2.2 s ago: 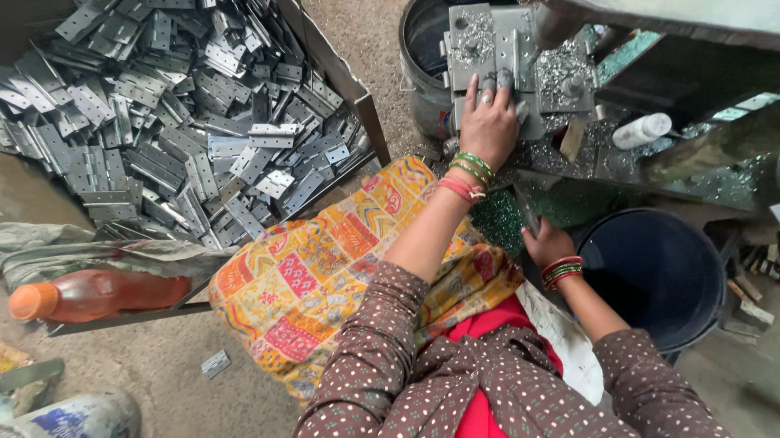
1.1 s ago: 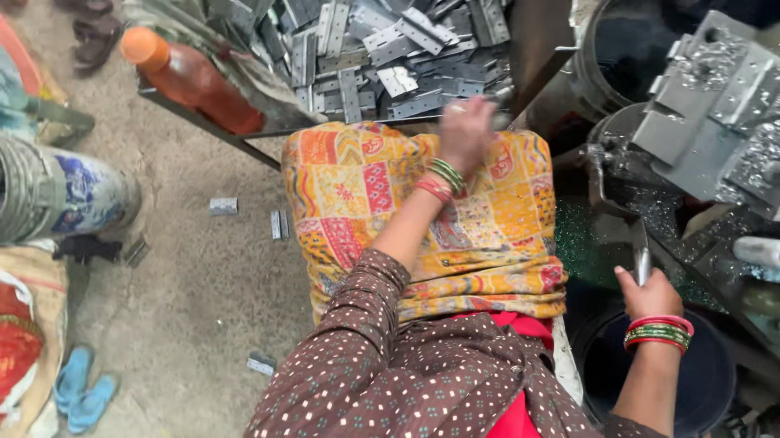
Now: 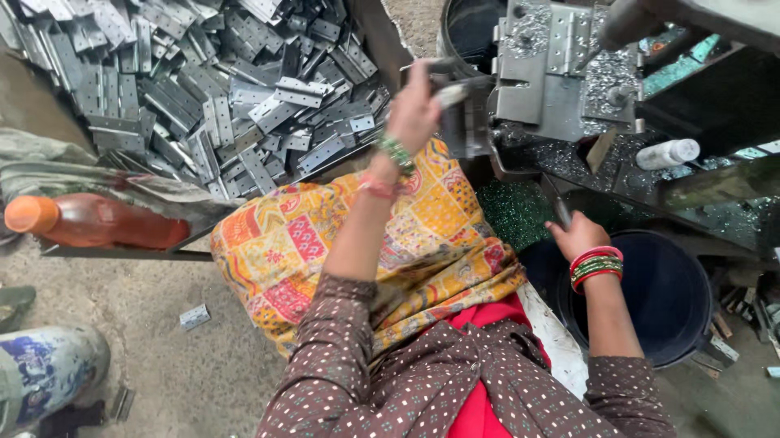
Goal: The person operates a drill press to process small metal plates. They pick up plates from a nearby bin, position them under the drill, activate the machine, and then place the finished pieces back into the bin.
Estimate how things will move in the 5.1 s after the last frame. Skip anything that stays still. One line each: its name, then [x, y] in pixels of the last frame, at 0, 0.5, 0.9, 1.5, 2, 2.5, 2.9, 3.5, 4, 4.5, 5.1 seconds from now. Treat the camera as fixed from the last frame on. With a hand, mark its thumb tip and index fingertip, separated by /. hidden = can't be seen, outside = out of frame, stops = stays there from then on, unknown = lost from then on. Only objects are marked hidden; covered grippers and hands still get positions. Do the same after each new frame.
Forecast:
steel hinge plate: [568, 40] [568, 40] [568, 40] [568, 40] [567, 35] [574, 23] [572, 17] [573, 6] hidden hidden hidden
steel hinge plate: [441, 83] [529, 94] [537, 95] [548, 103] [560, 96] [566, 84] [565, 77] [567, 59] [569, 59] [566, 54] [575, 28]
left hand: [431, 98]/[429, 68] [531, 119]/[537, 81] [535, 141]/[554, 115] [545, 145]/[554, 110] [556, 122]/[554, 101] [558, 126]/[555, 104] [561, 105]/[558, 89] [556, 108]/[552, 96] [558, 106]/[554, 97] [557, 103]/[553, 91] [566, 86]/[557, 85]
right hand: [548, 224]/[570, 225] [547, 225]/[570, 225] [549, 225]/[573, 226] [546, 226]/[571, 227] [547, 223]/[572, 227] [534, 230]/[548, 232] [548, 227]/[571, 227] [552, 227]/[574, 230] [551, 223]/[573, 226] [537, 227]/[553, 228] [538, 226]/[552, 229]

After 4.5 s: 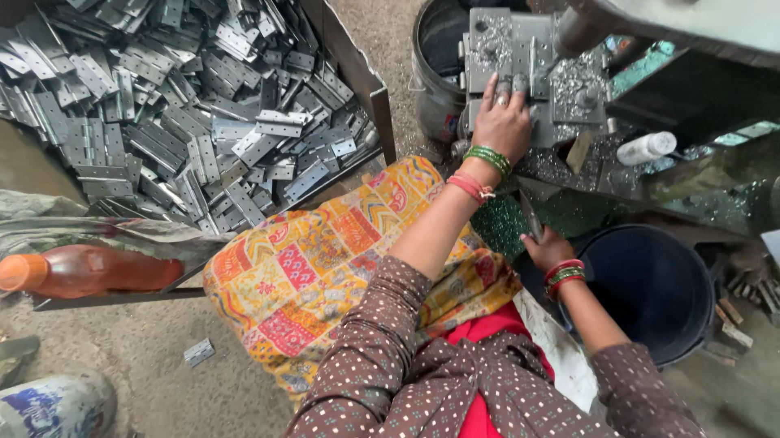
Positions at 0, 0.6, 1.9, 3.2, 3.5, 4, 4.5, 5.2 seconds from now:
metal drill press lever handle: [534, 224] [538, 222] [552, 217] [534, 226] [539, 220] [536, 216] [540, 216] [539, 230]
steel hinge plate: [531, 66] [539, 40] hidden hidden hidden hidden hidden hidden
steel hinge plate: hidden hidden [516, 106] [531, 86] [532, 82] [532, 71] [534, 85] [536, 72]
left hand: [525, 115]/[521, 103] [533, 97]/[525, 96] [508, 128]/[494, 103] [526, 119]/[525, 98] [525, 126]/[523, 116] [527, 126]/[524, 116] [526, 136]/[524, 112] [529, 117]/[527, 107]
right hand: [524, 235]/[540, 234] [525, 233]/[539, 235] [534, 226]/[555, 228] [525, 233]/[543, 233] [528, 228]/[545, 228] [522, 235]/[537, 234] [526, 231]/[544, 232] [529, 235]/[548, 240]

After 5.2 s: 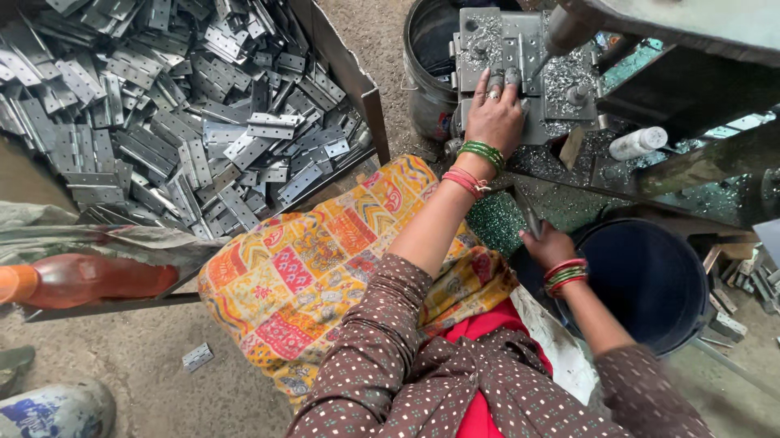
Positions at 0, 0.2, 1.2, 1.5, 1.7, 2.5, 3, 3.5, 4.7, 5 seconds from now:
metal drill press lever handle: [533, 221] [534, 211] [551, 211] [548, 224] [537, 221] [543, 273] [549, 229] [557, 183] [557, 183] hidden
steel hinge plate: [520, 64] [522, 51] [518, 56] [518, 63] [501, 28] stops
left hand: [516, 109]/[514, 99] [516, 108]/[513, 97] [521, 105]/[512, 97] [523, 103]/[514, 88] [514, 113]/[511, 105] [423, 219]/[413, 212] [425, 185]/[422, 183] [337, 195]/[331, 186] [297, 173]/[297, 170] [300, 168]/[295, 162]
right hand: [524, 228]/[544, 231] [522, 230]/[540, 229] [519, 229]/[537, 228] [520, 235]/[534, 235] [520, 227]/[533, 225] [512, 234]/[527, 233] [416, 322]/[396, 309] [383, 296]/[379, 283] [383, 119]/[383, 114] [386, 126]/[374, 121]

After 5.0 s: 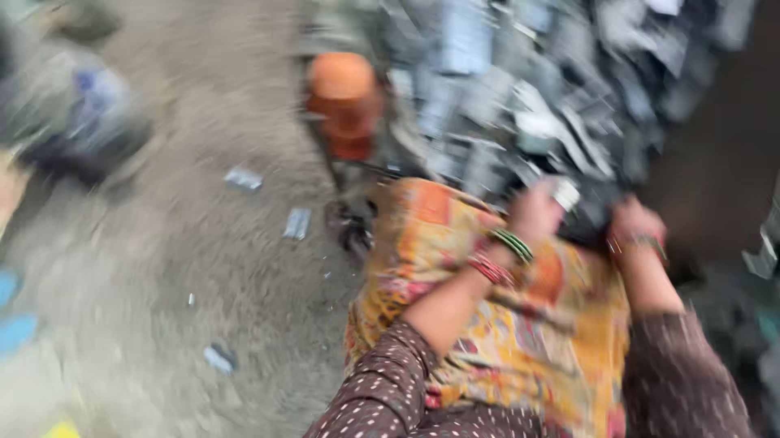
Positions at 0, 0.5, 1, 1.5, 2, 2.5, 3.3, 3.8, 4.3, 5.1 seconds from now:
left hand: [567, 192]/[563, 177] [567, 199]/[566, 187] [570, 189]/[566, 176] [563, 184]/[562, 171] [562, 185]/[562, 170] [559, 186]/[560, 172] [505, 256]/[515, 246] [286, 238]/[276, 218] [212, 32]/outside [468, 257]/[475, 244]
right hand: [618, 227]/[611, 209] [618, 224]/[622, 212] [629, 210]/[635, 194] [633, 188]/[635, 184] [621, 184]/[622, 177] [627, 186]/[634, 179] [520, 282]/[527, 267] [434, 330]/[424, 313] [440, 332]/[432, 313] [463, 348]/[454, 334]

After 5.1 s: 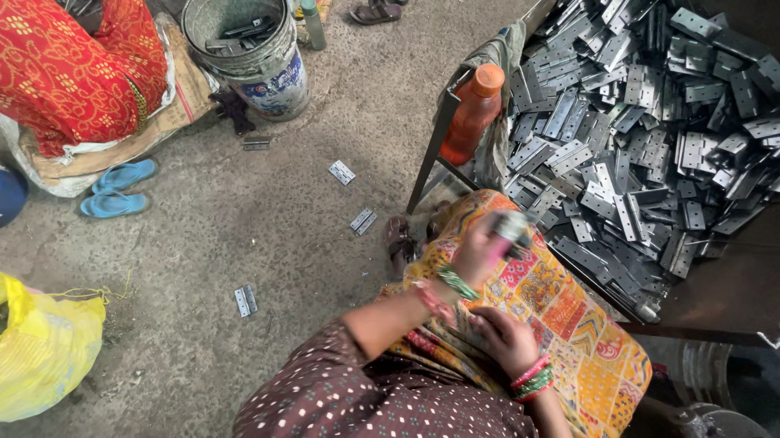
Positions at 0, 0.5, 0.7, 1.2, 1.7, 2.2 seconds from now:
left hand: [514, 228]/[521, 224] [608, 306]/[612, 323] [606, 307]/[607, 316] [585, 310]/[577, 318] [519, 309]/[525, 315] [656, 289]/[658, 296]
right hand: [480, 323]/[475, 312] [529, 319]/[519, 307] [527, 316]/[516, 304] [596, 397]/[613, 388] outside [545, 388]/[537, 387]

